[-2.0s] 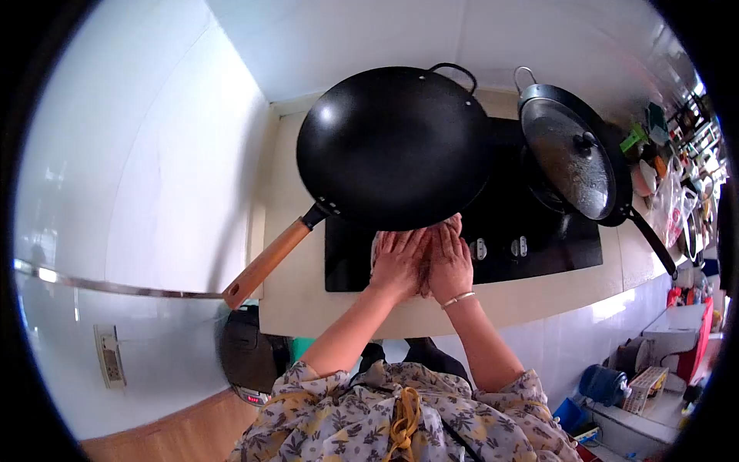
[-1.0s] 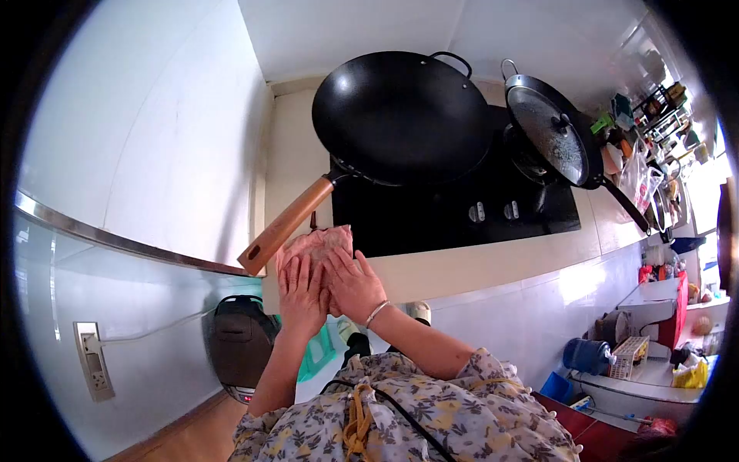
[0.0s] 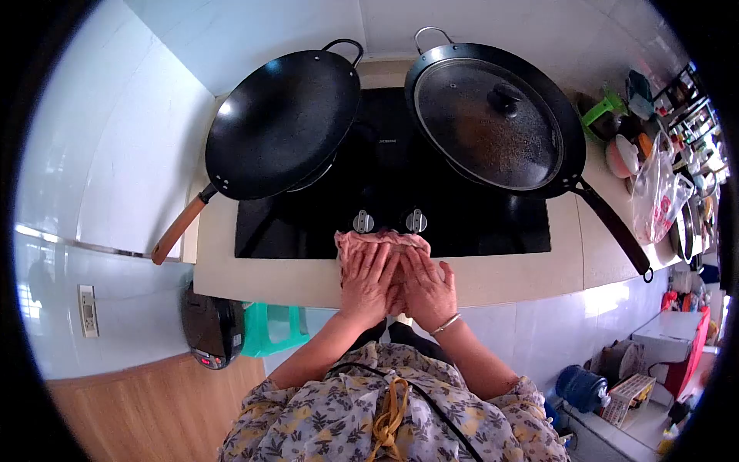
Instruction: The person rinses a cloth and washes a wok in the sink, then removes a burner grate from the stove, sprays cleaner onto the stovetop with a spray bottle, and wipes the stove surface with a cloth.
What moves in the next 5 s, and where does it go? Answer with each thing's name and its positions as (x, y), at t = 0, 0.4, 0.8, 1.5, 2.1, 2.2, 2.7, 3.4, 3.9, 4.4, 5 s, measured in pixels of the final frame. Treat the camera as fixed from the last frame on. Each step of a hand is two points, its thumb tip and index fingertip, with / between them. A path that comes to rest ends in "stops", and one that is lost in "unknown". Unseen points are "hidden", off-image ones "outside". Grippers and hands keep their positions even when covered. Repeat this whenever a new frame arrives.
pink cloth: (383, 247) (423, 245) (458, 238) (533, 217) (586, 231) (594, 234) (591, 248) (555, 252) (612, 248) (625, 234) (601, 237)
left hand: (396, 286)/(397, 253) (426, 286)/(433, 250) (457, 281)/(469, 245) (546, 254)/(551, 225) (591, 270)/(598, 244) (597, 271)/(604, 245) (574, 286)/(578, 260) (550, 296)/(567, 270) (605, 284)/(613, 260) (627, 269)/(629, 243) (598, 277)/(600, 247)
right hand: (407, 290)/(405, 256) (435, 284)/(443, 249) (465, 277)/(476, 243) (554, 251)/(559, 222) (595, 266)/(603, 245) (604, 265)/(611, 246) (573, 274)/(586, 250) (558, 279)/(569, 260) (614, 270)/(620, 252) (625, 251)/(628, 235) (596, 266)/(602, 241)

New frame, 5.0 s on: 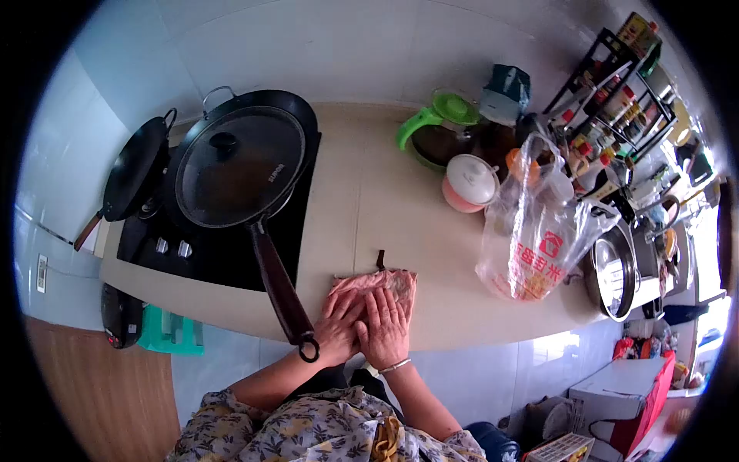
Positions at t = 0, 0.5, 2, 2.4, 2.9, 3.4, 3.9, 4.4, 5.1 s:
pink cloth: (376, 288) (360, 193) (334, 183) (338, 156) (323, 231) (291, 304) (200, 298) (148, 275) (117, 263)
left hand: (369, 338)/(371, 301) (368, 229)/(361, 195) (334, 229)/(323, 188) (339, 203)/(332, 165) (335, 273)/(312, 236) (314, 339)/(297, 304) (200, 331)/(195, 306) (147, 306)/(146, 293) (116, 290)/(111, 273)
right hand: (357, 323)/(373, 293) (351, 216)/(361, 191) (319, 207)/(324, 191) (321, 176)/(326, 158) (309, 259)/(313, 236) (300, 329)/(299, 303) (196, 326)/(195, 301) (154, 301)/(145, 284) (118, 284)/(114, 271)

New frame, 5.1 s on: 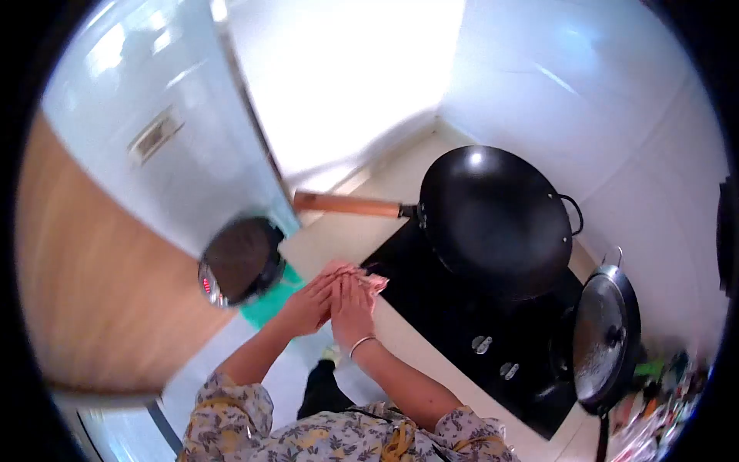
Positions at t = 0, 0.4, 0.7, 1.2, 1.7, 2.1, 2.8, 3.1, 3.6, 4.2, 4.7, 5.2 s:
pink cloth: (358, 282) (332, 239) (338, 256) (448, 360) (492, 397) (482, 408) (541, 285) (536, 284) (591, 429) hidden hidden hidden
black wok with wooden handle: (495, 221) (495, 221) (495, 221) (495, 221) (495, 221) (495, 221) (495, 221) (498, 222) (573, 289) outside hidden hidden
left hand: (332, 316)/(342, 290) (306, 282)/(317, 252) (325, 297)/(336, 268) (419, 392)/(441, 373) (455, 422)/(486, 408) (481, 407)/(500, 394) (438, 173)/(437, 150) (434, 188)/(435, 188) (472, 217)/(488, 201) outside outside unknown
right hand: (337, 306)/(339, 281) (303, 277)/(315, 244) (325, 296)/(332, 269) (422, 396)/(446, 371) (460, 427)/(493, 408) (459, 426)/(473, 413) (525, 283)/(559, 270) (527, 278)/(553, 268) (540, 435)/(592, 427) unknown

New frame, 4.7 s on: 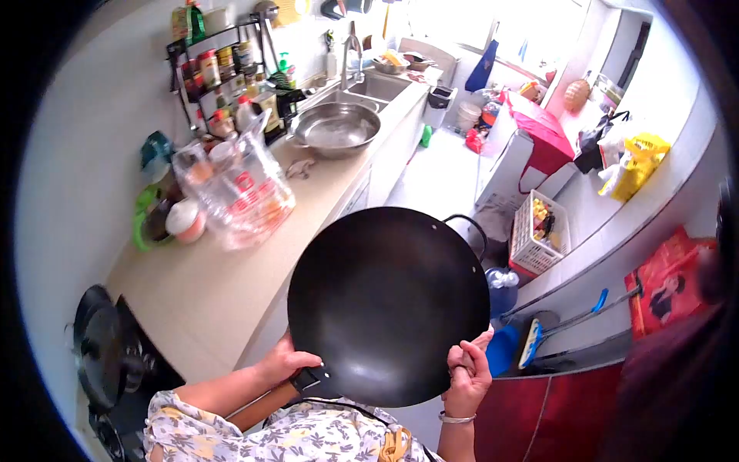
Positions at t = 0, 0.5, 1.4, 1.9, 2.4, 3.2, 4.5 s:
pink cloth: (471, 352) (516, 225) (456, 87) (409, 72) (376, 77) hidden (361, 124)
black wok with wooden handle: (388, 306) (460, 203) (421, 100) (385, 96) (363, 105) (352, 117) (350, 130)
left hand: (319, 362)/(321, 324) (428, 210)/(422, 195) (414, 101)/(408, 100) (400, 94)/(394, 97) (380, 95)/(376, 100) (371, 106)/(357, 113) (358, 109)/(351, 118)
right hand: (455, 365)/(462, 346) (510, 234)/(511, 218) (457, 90)/(452, 85) (410, 74)/(405, 71) (378, 76)/(371, 77) (340, 71)/(338, 69) (368, 124)/(357, 125)

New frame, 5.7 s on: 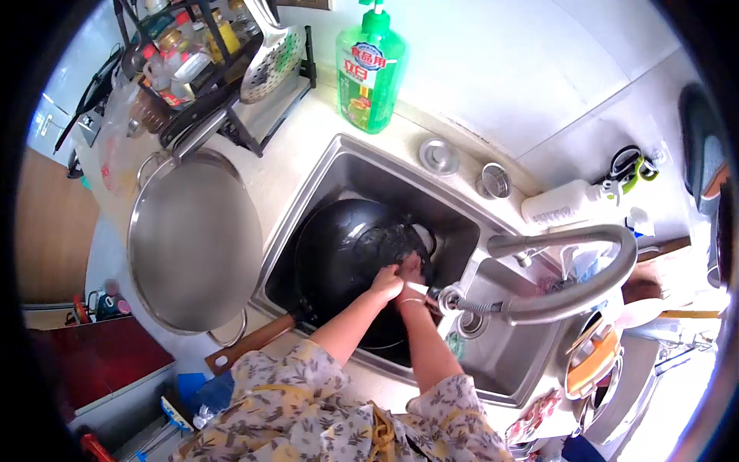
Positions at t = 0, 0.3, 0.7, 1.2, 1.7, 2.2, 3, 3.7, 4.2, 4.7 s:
pink cloth: (409, 268) (390, 240) (337, 308) (363, 221) (407, 273) (380, 289) (366, 297) (467, 316) (472, 319) hidden
black wok with wooden handle: (363, 271) (363, 270) (363, 269) (358, 266) (360, 273) (364, 269) (373, 282) (391, 312) (375, 313) (385, 300)
steel gooseneck faucet: (572, 303) (572, 303) (572, 303) (572, 303) (572, 303) (572, 303) (572, 303) (563, 293) (565, 292) (564, 285)
left hand: (398, 277)/(400, 268) (352, 282)/(347, 266) (317, 284)/(305, 249) (310, 294)/(290, 256) (317, 289)/(315, 258) (389, 245)/(396, 243) (310, 328)/(304, 304) (313, 379)/(308, 379) (305, 408)/(299, 393) (271, 400)/(270, 362)
right hand: (389, 278)/(401, 265) (372, 254)/(379, 242) (350, 320)/(335, 309) (346, 234)/(352, 219) (403, 274)/(401, 265) (377, 286)/(385, 268) (358, 310)/(357, 295) (460, 319)/(470, 288) (456, 317)/(468, 307) (456, 319)/(470, 313)

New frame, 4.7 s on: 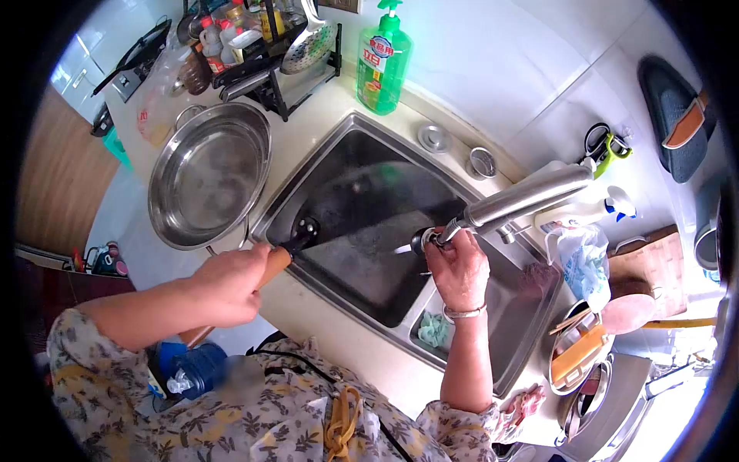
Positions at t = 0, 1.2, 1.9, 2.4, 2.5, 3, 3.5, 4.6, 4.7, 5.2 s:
pink cloth: hidden hidden (473, 267) (512, 250) (513, 249) (509, 240) (413, 300) (375, 288) (377, 289) (394, 301)
black wok with wooden handle: (369, 204) (356, 237) (369, 232) stops
left hand: (250, 293)/(260, 258) (267, 282)/(273, 267) (267, 280)/(274, 259) (271, 277)/(277, 255) (276, 276)/(283, 254) (288, 281)/(297, 254) (324, 294)/(336, 282) (371, 295)/(370, 290) (376, 284)/(370, 293) (395, 291)/(400, 297)
right hand: (432, 247)/(445, 242) (414, 216)/(420, 208) (485, 242)/(484, 239) (525, 232)/(522, 230) (525, 231)/(521, 229) (517, 219)/(521, 218) (438, 282)/(429, 282) (363, 272)/(365, 265) (365, 280)/(364, 272) (410, 285)/(411, 286)

